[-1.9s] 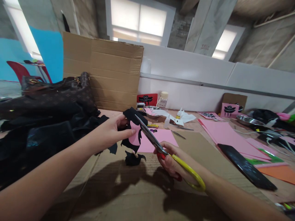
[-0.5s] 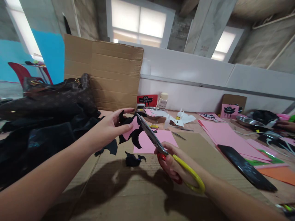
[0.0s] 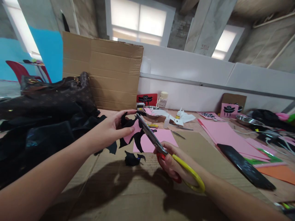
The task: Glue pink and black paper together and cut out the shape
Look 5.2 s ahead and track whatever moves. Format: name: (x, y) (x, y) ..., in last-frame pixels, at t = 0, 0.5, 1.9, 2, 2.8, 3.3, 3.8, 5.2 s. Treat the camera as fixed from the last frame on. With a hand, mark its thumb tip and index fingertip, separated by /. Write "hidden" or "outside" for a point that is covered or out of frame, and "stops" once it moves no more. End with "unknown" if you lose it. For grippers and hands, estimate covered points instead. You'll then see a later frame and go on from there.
scissors with yellow and red handles: (165, 153) (164, 152) (165, 152) (165, 152) (165, 151) (166, 151) (167, 142) (166, 145)
pink and black paper cutout: (132, 130) (131, 128) (133, 126) (133, 126) (133, 127) (130, 124) (146, 147) (129, 108)
left hand: (139, 127)/(138, 112) (137, 124)/(136, 111) (136, 124)/(135, 110) (136, 124)/(135, 109) (134, 127)/(135, 110) (134, 126)/(135, 110) (149, 147)/(151, 126) (129, 112)/(126, 114)

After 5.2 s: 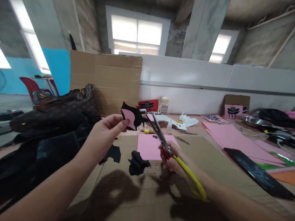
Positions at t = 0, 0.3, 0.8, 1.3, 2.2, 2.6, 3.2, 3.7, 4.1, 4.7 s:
scissors with yellow and red handles: (170, 152) (166, 160) (166, 165) (166, 162) (167, 164) (168, 164) (168, 165) (168, 163) (168, 163) (169, 160)
pink and black paper cutout: (131, 117) (129, 118) (125, 117) (134, 124) (139, 136) (139, 136) (138, 136) (139, 138) (142, 142) (142, 142)
left hand: (132, 121)/(129, 123) (131, 121)/(129, 123) (127, 119)/(121, 124) (137, 127)/(136, 128) (142, 133)/(138, 137) (141, 133)/(139, 135) (141, 132)/(139, 138) (143, 135)/(142, 137) (147, 139)/(147, 140) (147, 140)/(147, 142)
right hand: (167, 159)/(160, 150) (161, 173)/(157, 160) (162, 177)/(155, 163) (164, 175)/(156, 163) (164, 177)/(156, 163) (165, 174)/(157, 164) (166, 176)/(159, 164) (166, 173)/(159, 166) (166, 173)/(158, 165) (167, 165)/(161, 160)

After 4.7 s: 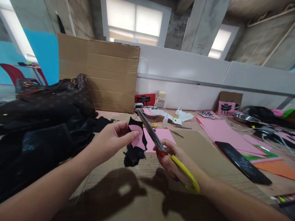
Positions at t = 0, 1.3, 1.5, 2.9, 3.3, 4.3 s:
scissors with yellow and red handles: (164, 152) (168, 151) (165, 152) (171, 146) (171, 150) (162, 157)
pink and black paper cutout: (137, 134) (156, 162) (156, 162) (151, 149) (152, 143) (131, 119)
left hand: (143, 132)/(143, 134) (155, 152)/(152, 158) (154, 153)/(153, 159) (155, 148)/(156, 150) (158, 153)/(158, 151) (138, 125)/(135, 132)
right hand: (162, 156)/(156, 152) (154, 162)/(158, 145) (154, 161)/(158, 146) (157, 152)/(161, 139) (155, 155)/(159, 140) (156, 168)/(152, 156)

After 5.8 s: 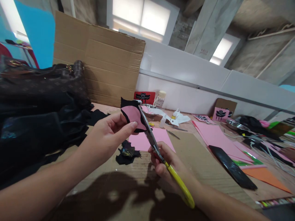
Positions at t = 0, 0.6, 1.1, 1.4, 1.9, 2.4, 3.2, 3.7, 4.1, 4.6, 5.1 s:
left hand: (141, 123)/(142, 126) (141, 121)/(141, 126) (140, 121)/(140, 126) (141, 121)/(141, 125) (143, 124)/(144, 127) (143, 125)/(144, 126) (141, 124)/(142, 128) (141, 126)/(141, 126) (142, 127)/(139, 129) (142, 126)/(139, 129) (145, 130)/(144, 128)
right hand: (155, 167)/(149, 155) (154, 167)/(149, 155) (154, 169)/(150, 156) (158, 167)/(151, 156) (159, 165)/(150, 156) (155, 165)/(149, 154) (156, 168)/(150, 156) (158, 168)/(149, 158) (153, 172)/(148, 157) (154, 170)/(148, 156) (150, 170)/(150, 159)

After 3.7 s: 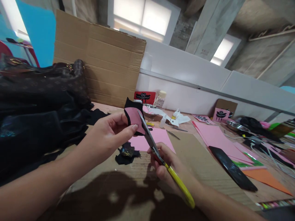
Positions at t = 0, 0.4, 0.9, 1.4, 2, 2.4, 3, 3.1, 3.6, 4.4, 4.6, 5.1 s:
pink and black paper cutout: (135, 117) (135, 117) (135, 117) (135, 117) (134, 117) (135, 120) (136, 120) (136, 120) (136, 120) (136, 119) (136, 120) (136, 123)
left hand: (141, 126)/(141, 127) (142, 127)/(139, 129) (142, 126)/(139, 129) (145, 130)/(144, 128) (145, 130)/(143, 128) (145, 132)/(145, 129) (144, 133)/(143, 130) (144, 133)/(143, 131) (145, 134)/(143, 131) (146, 131)/(143, 131) stops
right hand: (158, 169)/(149, 158) (153, 172)/(148, 157) (154, 171)/(148, 156) (150, 171)/(149, 159) (147, 173)/(147, 158) (148, 172)/(147, 157) (147, 170)/(148, 157) (147, 171)/(148, 158) stops

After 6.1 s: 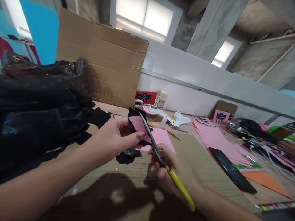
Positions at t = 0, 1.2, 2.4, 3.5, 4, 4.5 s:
pink and black paper cutout: (139, 126) (140, 129) (141, 128) (141, 133) stops
left hand: (151, 133)/(150, 134) (148, 135)/(151, 137) (150, 129)/(148, 129) (150, 135)/(136, 132) (151, 135)/(144, 132) (150, 137)/(151, 132)
right hand: (150, 173)/(149, 159) (151, 173)/(149, 158) (154, 171)/(150, 159) (157, 174)/(149, 158) (157, 172)/(149, 158) (154, 172)/(150, 159)

